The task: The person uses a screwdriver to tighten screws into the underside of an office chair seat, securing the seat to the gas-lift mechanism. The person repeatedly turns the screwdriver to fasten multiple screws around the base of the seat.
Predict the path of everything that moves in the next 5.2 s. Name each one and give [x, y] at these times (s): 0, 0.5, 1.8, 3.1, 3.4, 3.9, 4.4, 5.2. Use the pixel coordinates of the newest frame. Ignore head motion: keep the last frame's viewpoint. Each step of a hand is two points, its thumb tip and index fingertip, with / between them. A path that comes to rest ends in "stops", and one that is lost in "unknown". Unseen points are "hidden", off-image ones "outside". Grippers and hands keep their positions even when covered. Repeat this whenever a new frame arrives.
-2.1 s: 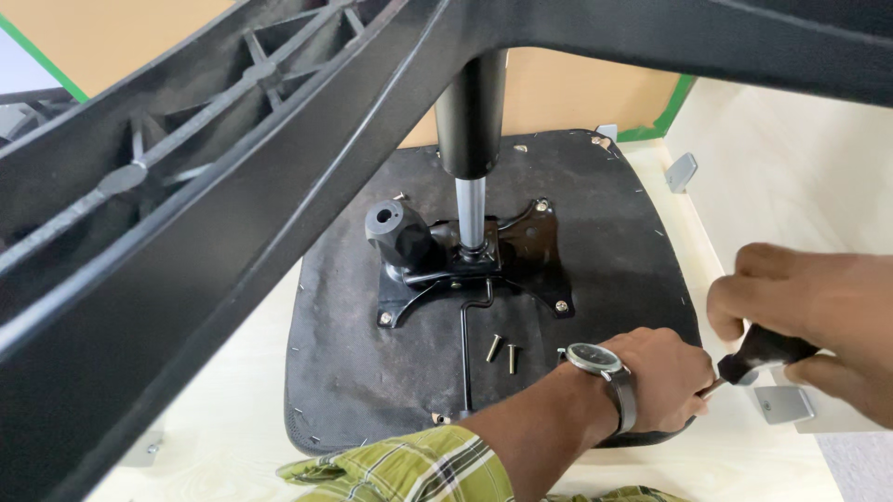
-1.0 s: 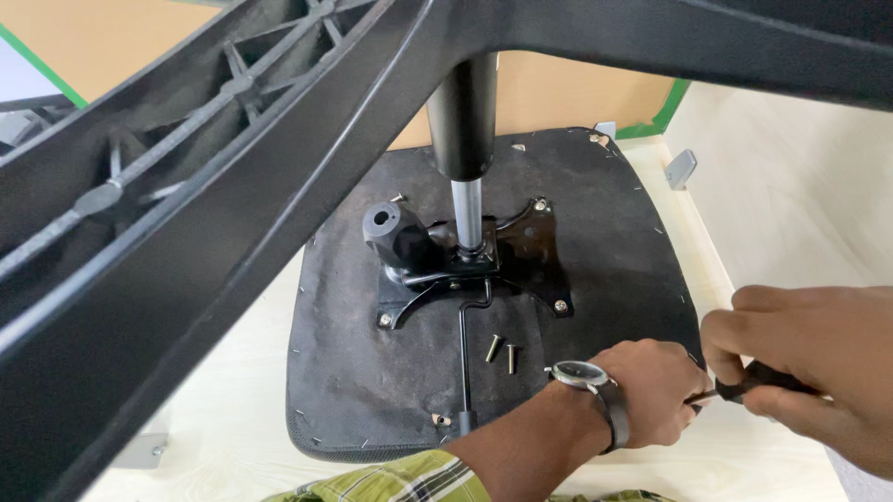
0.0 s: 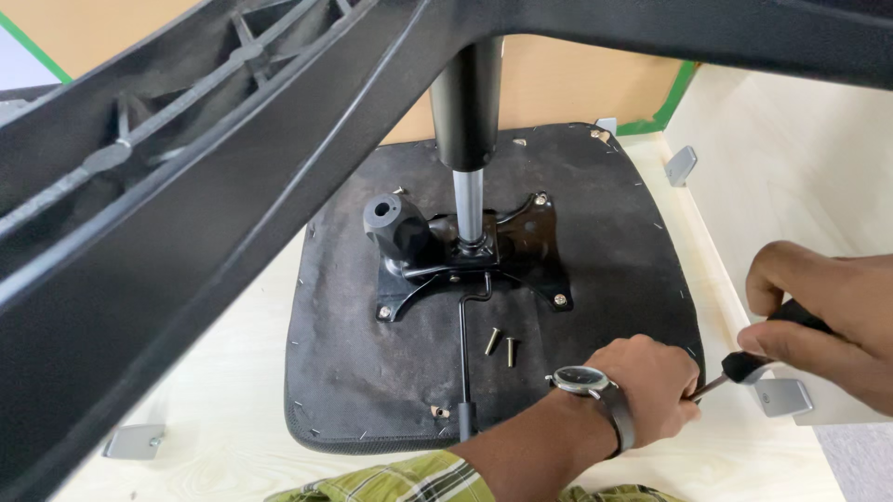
black-handled screwdriver: [745, 363] [751, 375] [760, 359] [768, 357] [769, 354] [765, 358] [765, 347] [761, 344]
left hand: [691, 416]/[679, 402] [681, 417]/[683, 412] [688, 401]/[687, 395] [701, 413]/[706, 402] [698, 399]/[686, 393] [701, 411]/[692, 399] [699, 407]/[685, 403] [697, 411]/[690, 389]
right hand: [752, 344]/[774, 323] [811, 405]/[755, 359] [754, 337]/[795, 313] [793, 365]/[786, 324] [761, 334]/[820, 321] [764, 342]/[810, 323] [781, 366]/[789, 312] [803, 349]/[774, 296]

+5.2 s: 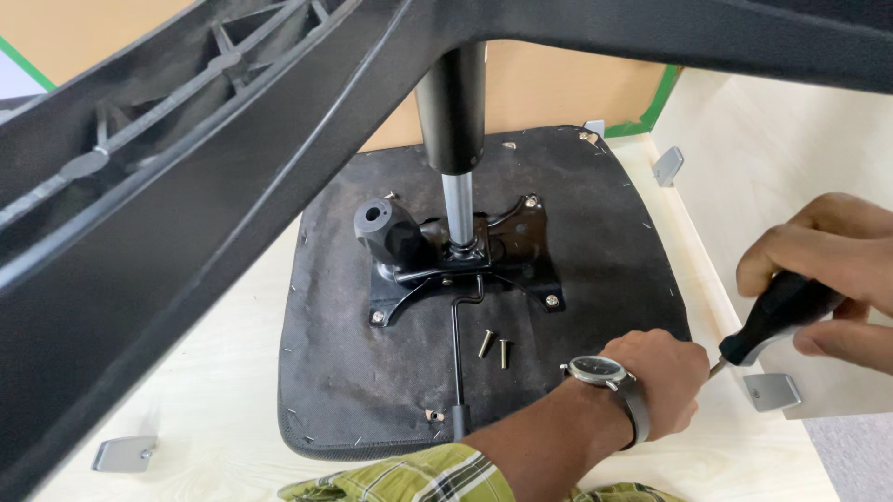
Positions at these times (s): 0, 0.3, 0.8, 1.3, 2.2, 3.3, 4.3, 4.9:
black-handled screwdriver: [749, 339] [749, 351] [752, 352] [743, 353] [747, 357] [739, 363] [747, 354] [740, 348]
left hand: [689, 407]/[681, 385] [669, 404]/[679, 399] [677, 400]/[680, 398] [682, 405]/[680, 398] stops
right hand: [790, 342]/[760, 291] [783, 354]/[789, 324] [789, 368]/[763, 309] [755, 347]/[775, 302] [762, 340]/[796, 321] [765, 358]/[820, 346] [773, 346]/[803, 324] [750, 325]/[787, 308]

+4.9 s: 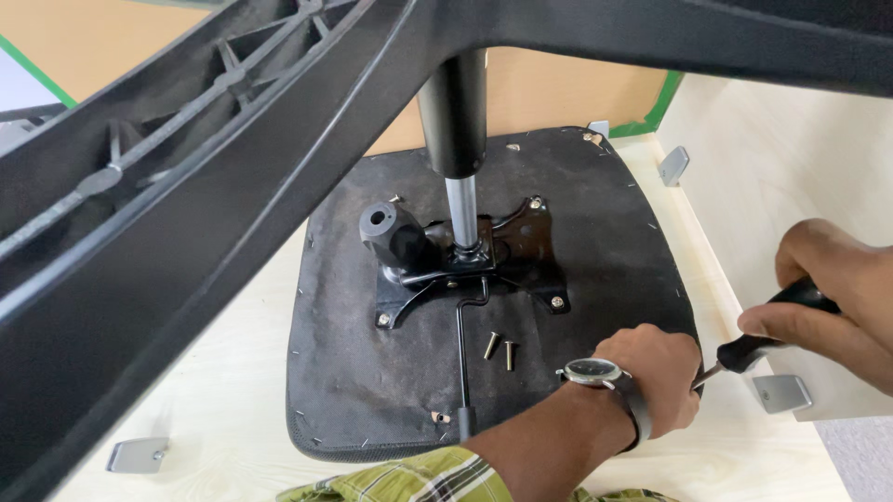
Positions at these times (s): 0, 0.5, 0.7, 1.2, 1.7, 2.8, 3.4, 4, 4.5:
black-handled screwdriver: [744, 350] [740, 341] [740, 343] [746, 349] [744, 351] [743, 349] [746, 355] [759, 370] [757, 354]
right hand: [753, 327]/[791, 310] [767, 325]/[757, 277] [751, 293]/[795, 291] [793, 328]/[781, 300] [805, 359]/[765, 303] [796, 357]/[763, 306] [788, 360]/[783, 315] [793, 353]/[813, 312] [800, 372]/[787, 311]

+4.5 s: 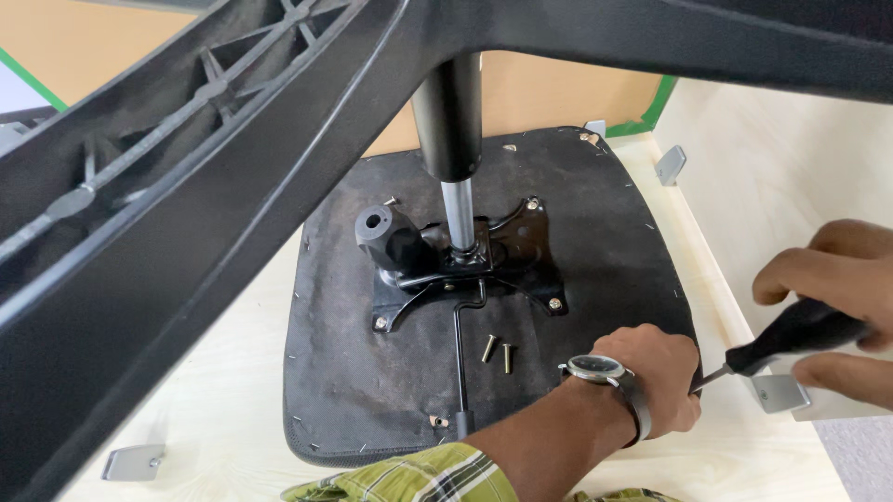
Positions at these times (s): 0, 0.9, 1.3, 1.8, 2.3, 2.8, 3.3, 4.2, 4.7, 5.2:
black-handled screwdriver: [754, 354] [741, 341] [740, 340] [739, 346] [738, 349] [737, 345] [743, 344] [716, 331] [696, 327] [728, 340]
left hand: [684, 408]/[673, 390] [696, 414]/[666, 385] [689, 420]/[657, 389] [680, 414]/[663, 397] [683, 421]/[671, 399] [683, 419]/[670, 397] [684, 419]/[658, 397] [671, 407]/[664, 395] [667, 400]/[654, 384] [677, 398]/[655, 384]
right hand: [797, 372]/[783, 311] [792, 357]/[748, 298] [770, 353]/[747, 295] [740, 305]/[781, 302] [747, 342]/[741, 281] [754, 339]/[769, 283] [774, 348]/[775, 307] [745, 316]/[736, 275] [742, 324]/[693, 284] [727, 321]/[743, 287]

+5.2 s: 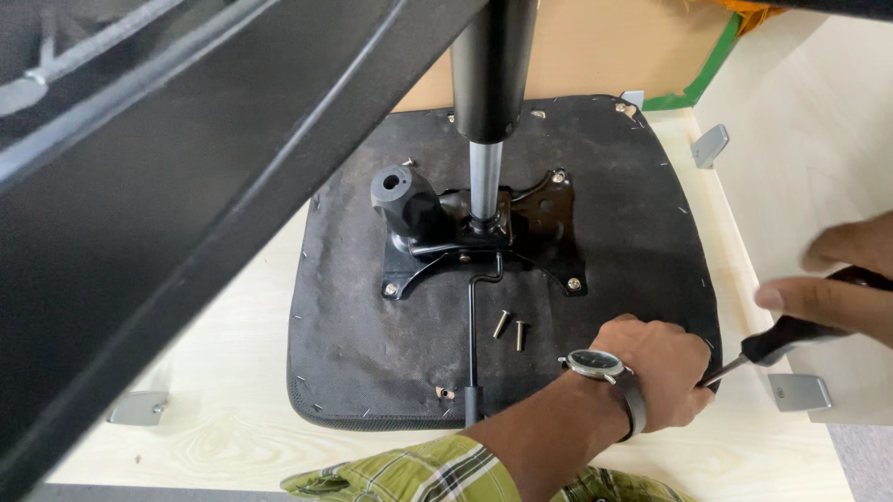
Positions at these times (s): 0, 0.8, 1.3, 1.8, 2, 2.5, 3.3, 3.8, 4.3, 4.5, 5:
black-handled screwdriver: [765, 344] [791, 363] [772, 345] [794, 330] [774, 311] [780, 335] [794, 351] [786, 336] [792, 349] [794, 352] [773, 335]
left hand: [707, 401]/[682, 384] [692, 406]/[680, 393] [715, 419]/[712, 359] [827, 385]/[793, 334] [790, 359]/[785, 315] [780, 374]/[773, 330] [809, 395]/[810, 363] [803, 392]/[780, 346] [833, 422]/[771, 363] [813, 422]/[766, 362] [785, 386]/[771, 352]
right hand: [767, 324]/[789, 290] [792, 307]/[839, 294] [813, 321]/[835, 275] [771, 237]/[848, 274] [807, 319]/[784, 257] [792, 292]/[837, 285] [799, 314]/[815, 290] [819, 315]/[847, 299] [809, 329]/[773, 282] [800, 318]/[779, 258] [802, 335]/[812, 298]

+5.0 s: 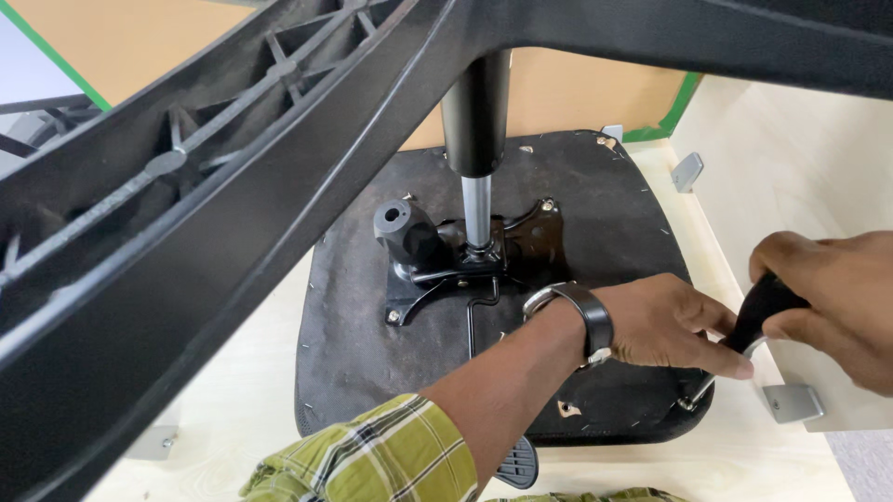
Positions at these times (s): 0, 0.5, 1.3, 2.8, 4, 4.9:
black-handled screwdriver: [744, 330] [766, 344] [746, 331] [763, 340] [756, 339] [725, 328]
left hand: [753, 375]/[745, 348] [801, 403]/[739, 353] [757, 381]/[709, 338] [800, 405]/[736, 348] [797, 404]/[732, 347] [765, 387]/[699, 331]
right hand: [769, 329]/[775, 295] [789, 331]/[755, 292] [766, 292]/[803, 283] [775, 305]/[779, 303] [780, 302]/[744, 264] [736, 286]/[776, 277]

